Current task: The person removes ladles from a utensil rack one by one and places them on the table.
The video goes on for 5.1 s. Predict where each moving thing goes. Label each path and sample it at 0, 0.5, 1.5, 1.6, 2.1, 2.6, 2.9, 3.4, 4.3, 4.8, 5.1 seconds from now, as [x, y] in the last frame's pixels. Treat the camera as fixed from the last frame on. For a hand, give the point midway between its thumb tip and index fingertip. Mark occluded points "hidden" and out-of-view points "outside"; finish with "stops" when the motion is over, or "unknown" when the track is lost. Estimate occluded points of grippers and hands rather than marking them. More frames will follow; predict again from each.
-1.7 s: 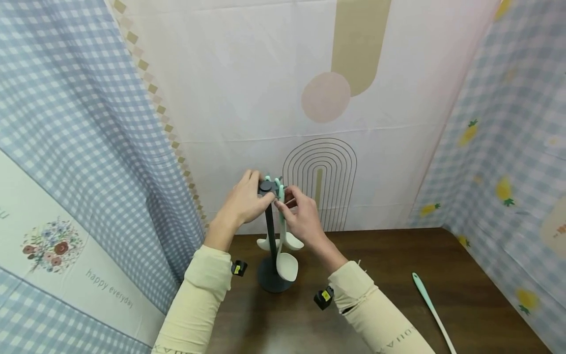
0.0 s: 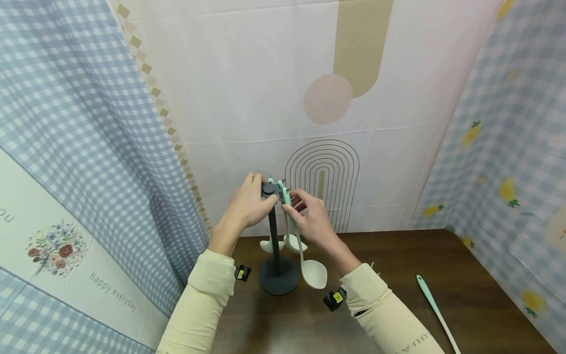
white ladle with mint handle: [299, 239] [297, 237] [297, 235] [297, 235] [297, 236] [299, 237] [300, 237] [302, 236] [305, 236] [311, 237] [314, 237]
right hand: [285, 202] [286, 201] [286, 201] [286, 201] [287, 200] [288, 199] [289, 199] [289, 199] [294, 197] [299, 198] [302, 198]

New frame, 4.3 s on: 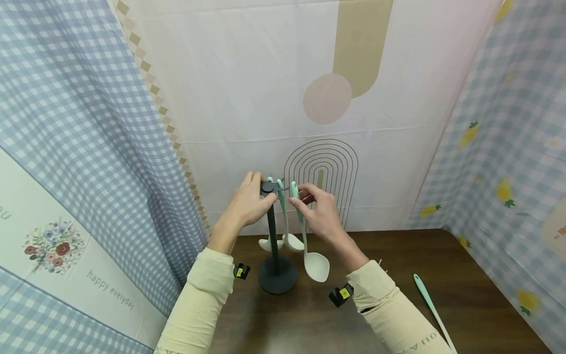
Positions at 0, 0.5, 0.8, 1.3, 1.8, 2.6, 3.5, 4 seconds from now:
white ladle with mint handle: [304, 235] [310, 236] [313, 236] [324, 238] [333, 239] [340, 243] [349, 249] [354, 252]
right hand: [293, 196] [298, 197] [301, 197] [313, 197] [323, 197] [332, 200] [341, 205] [344, 207]

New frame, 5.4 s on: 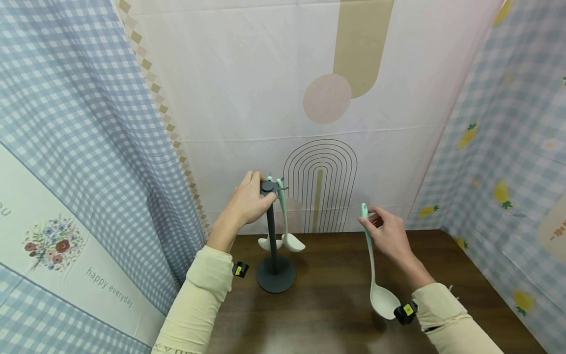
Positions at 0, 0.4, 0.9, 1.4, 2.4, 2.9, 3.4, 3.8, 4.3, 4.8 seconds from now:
white ladle with mint handle: [372, 264] [377, 267] [382, 273] [387, 280] [394, 293] [397, 298] [400, 301] [402, 304] stops
right hand: [363, 216] [369, 217] [373, 222] [377, 228] [382, 238] [385, 246] [387, 253] [389, 257] [389, 259] [391, 263]

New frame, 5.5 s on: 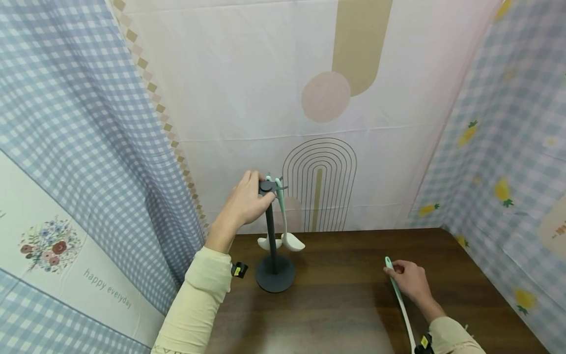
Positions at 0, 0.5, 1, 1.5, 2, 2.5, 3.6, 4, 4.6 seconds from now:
right hand: [388, 267] [389, 270] [388, 272] [388, 274] [387, 276] [388, 276] [388, 276] [385, 267] [377, 251]

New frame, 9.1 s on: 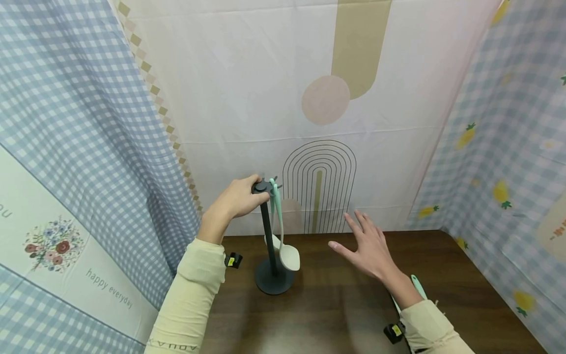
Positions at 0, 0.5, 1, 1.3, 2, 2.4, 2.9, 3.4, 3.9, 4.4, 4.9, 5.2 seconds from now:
right hand: [340, 228] [329, 223] [322, 221] [320, 220] [313, 218] [308, 216] [302, 214] [297, 214] [294, 211] [288, 200] [283, 193] [280, 195]

